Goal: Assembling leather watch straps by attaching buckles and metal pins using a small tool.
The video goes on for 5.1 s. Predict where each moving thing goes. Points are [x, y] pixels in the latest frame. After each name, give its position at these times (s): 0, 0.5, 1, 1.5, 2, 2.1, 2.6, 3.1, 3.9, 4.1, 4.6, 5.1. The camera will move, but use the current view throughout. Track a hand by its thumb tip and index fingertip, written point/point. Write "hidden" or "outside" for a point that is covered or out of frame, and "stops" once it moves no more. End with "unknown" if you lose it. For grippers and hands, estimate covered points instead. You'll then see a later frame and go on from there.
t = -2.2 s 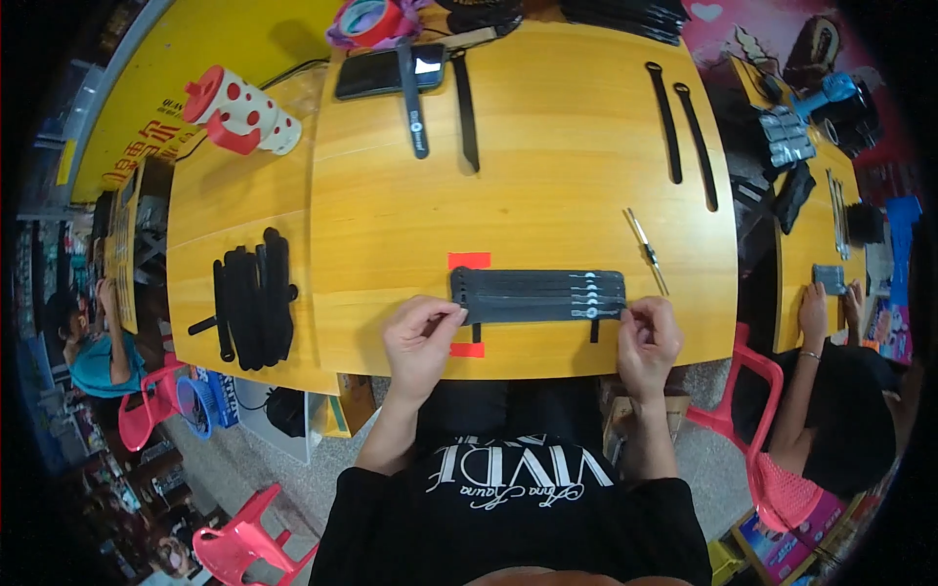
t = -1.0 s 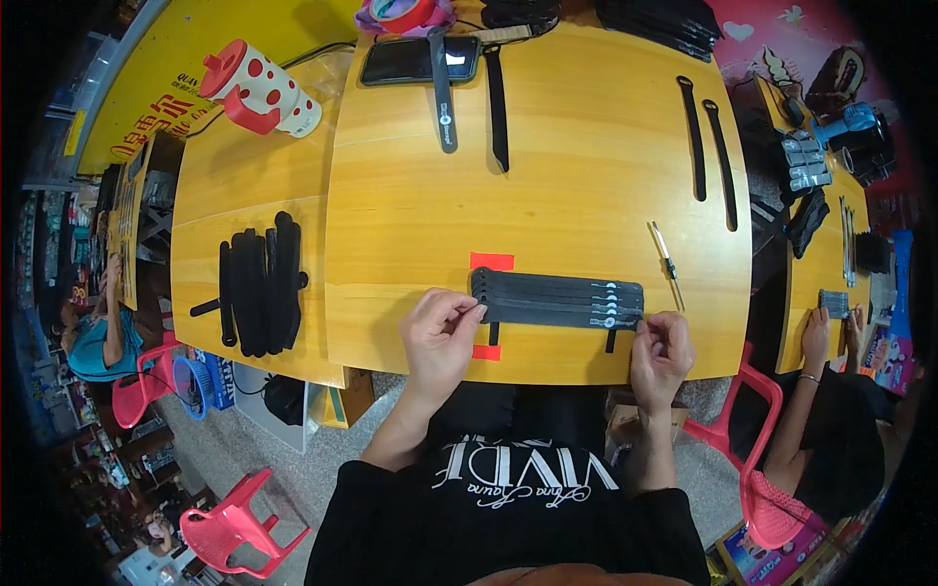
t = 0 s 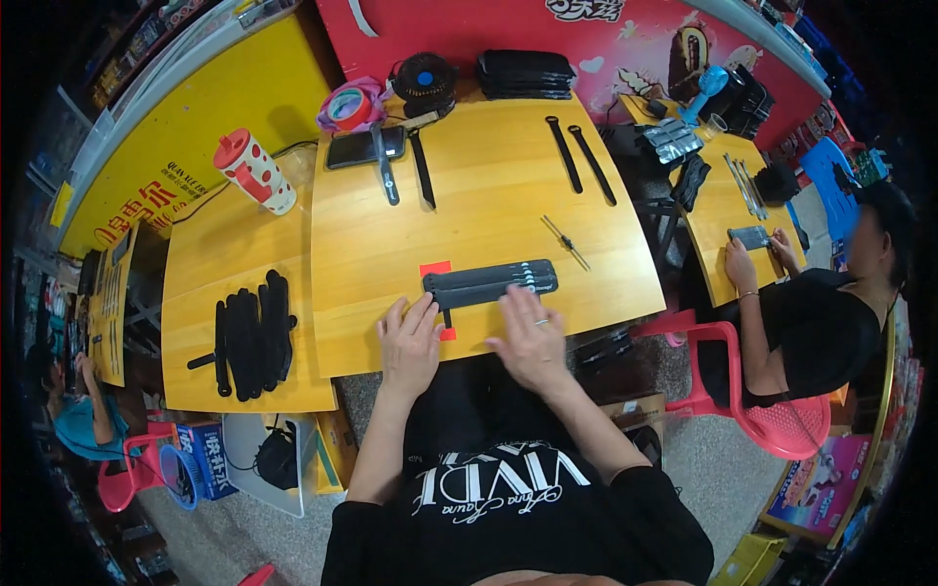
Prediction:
dark gray strap with white logo: [385, 166] [390, 155] [403, 255] [494, 355] [500, 318] [503, 314] [500, 303] stops
left hand: [439, 326]/[435, 306] [397, 188]/[385, 192] [420, 269]/[416, 255] [439, 347]/[445, 337] [437, 333]/[439, 323] [437, 329]/[438, 319] [434, 322]/[431, 315] [433, 320]/[430, 313] unknown
right hand: [498, 337]/[511, 300] [568, 311]/[578, 292] [518, 347]/[521, 321] [556, 364]/[550, 372] [571, 314]/[569, 310] [571, 310]/[570, 305] [566, 303]/[567, 299] stops

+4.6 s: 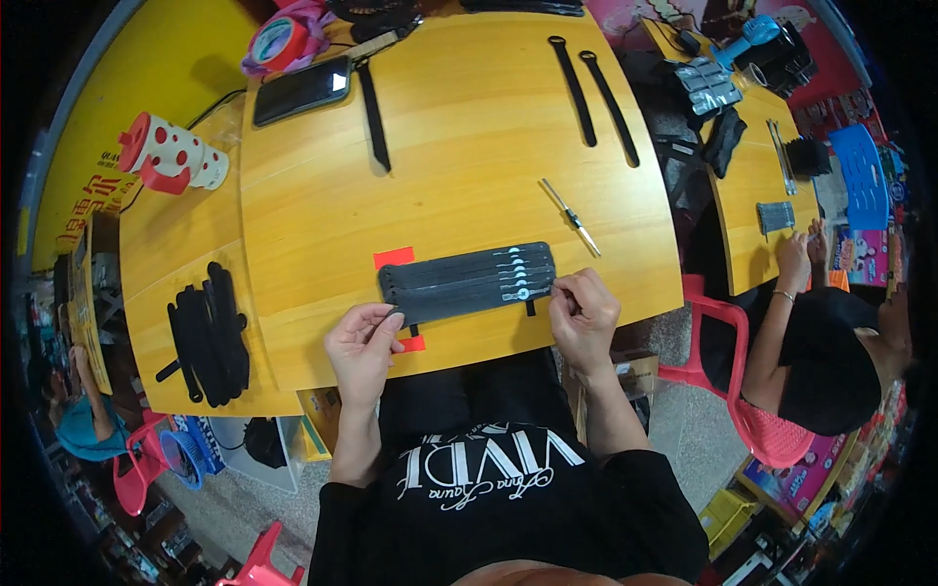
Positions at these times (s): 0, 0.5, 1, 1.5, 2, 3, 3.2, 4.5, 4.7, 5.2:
dark gray strap with white logo: [475, 303] [478, 299] [478, 299] [492, 293] [449, 303] [479, 307] [470, 327] [335, 396] [303, 419] [475, 350]
left hand: [396, 316]/[391, 309] [403, 311]/[400, 309] [400, 309]/[390, 304] [458, 318]/[474, 285] [526, 315]/[545, 250] [433, 346]/[440, 270] [413, 330]/[415, 278] [372, 371]/[381, 363] [339, 371]/[345, 363] [389, 347]/[396, 352]
right hand: [560, 289]/[559, 289] [566, 287]/[567, 284] [567, 285]/[565, 285] [562, 285]/[564, 282] [559, 289]/[562, 279] [514, 353]/[513, 356] [479, 394]/[477, 397] [318, 487]/[322, 482] [344, 499]/[344, 495] [566, 345]/[575, 350]

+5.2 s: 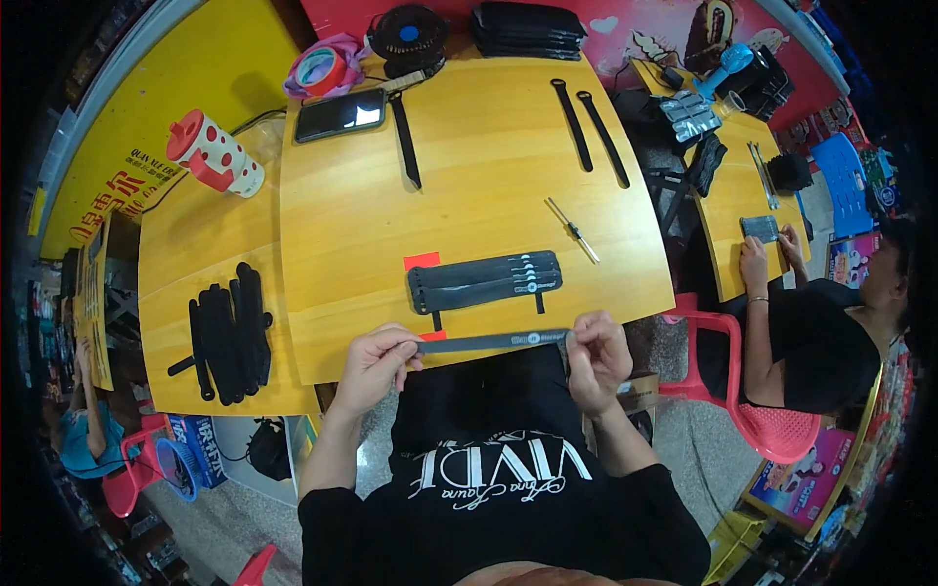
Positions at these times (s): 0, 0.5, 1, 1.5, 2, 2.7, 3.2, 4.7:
dark gray strap with white logo: [491, 341] [497, 305] stops
left hand: [411, 343]/[417, 347] [420, 322]/[423, 320] [419, 323]/[421, 323] [418, 323]/[420, 321] [428, 315]/[421, 320] [425, 313]/[410, 328] [477, 375]/[470, 320] [448, 358]/[443, 341]
right hand: [571, 336]/[579, 337] [567, 292]/[574, 294] [565, 291]/[572, 294] [565, 291]/[567, 292] [572, 288]/[571, 291] [574, 288]/[572, 290] [529, 321]/[525, 299] [576, 164]/[576, 161]

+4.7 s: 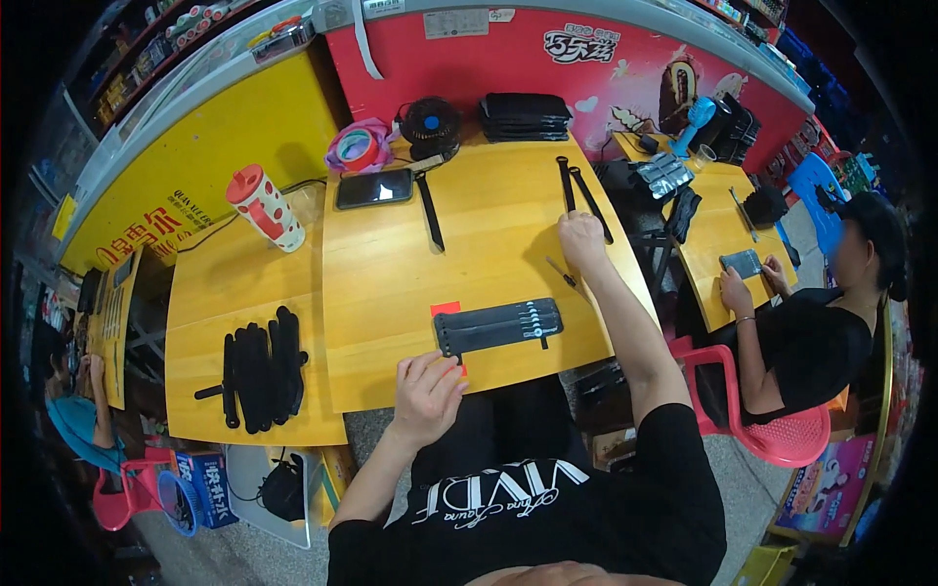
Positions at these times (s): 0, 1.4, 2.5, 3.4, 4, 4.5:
dark gray strap with white logo: [567, 188] [505, 348] stops
left hand: [465, 388]/[461, 371] [447, 369]/[447, 363] [441, 366]/[437, 354] [443, 364]/[436, 356] [448, 363]/[437, 359] [438, 361]/[431, 361]
right hand: [568, 230]/[567, 227] [569, 340]/[568, 337] stops

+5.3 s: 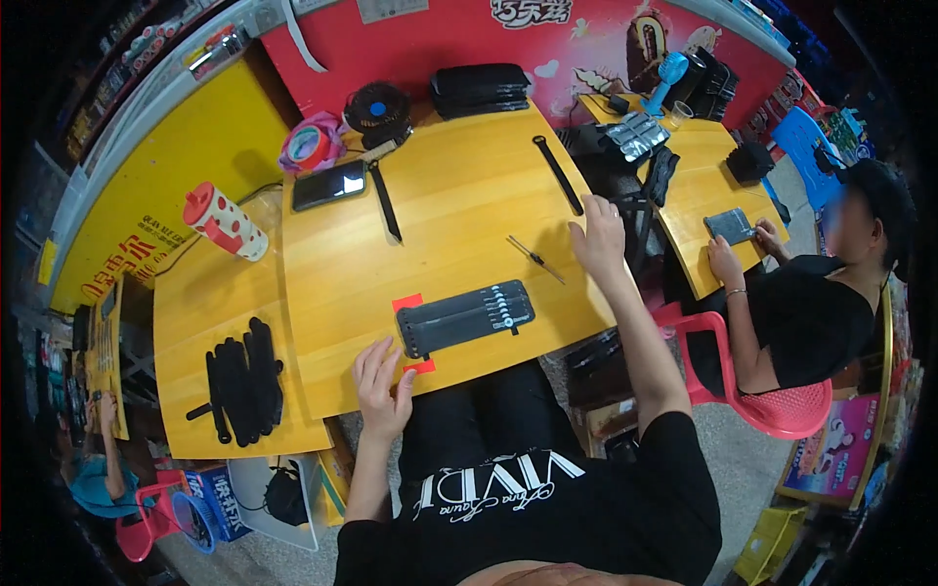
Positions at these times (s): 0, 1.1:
dark gray strap with white logo: [561, 174] [485, 349]
left hand: [414, 374]/[402, 351] [427, 370]/[428, 366]
right hand: [583, 225]/[587, 210] [549, 332]/[543, 327]

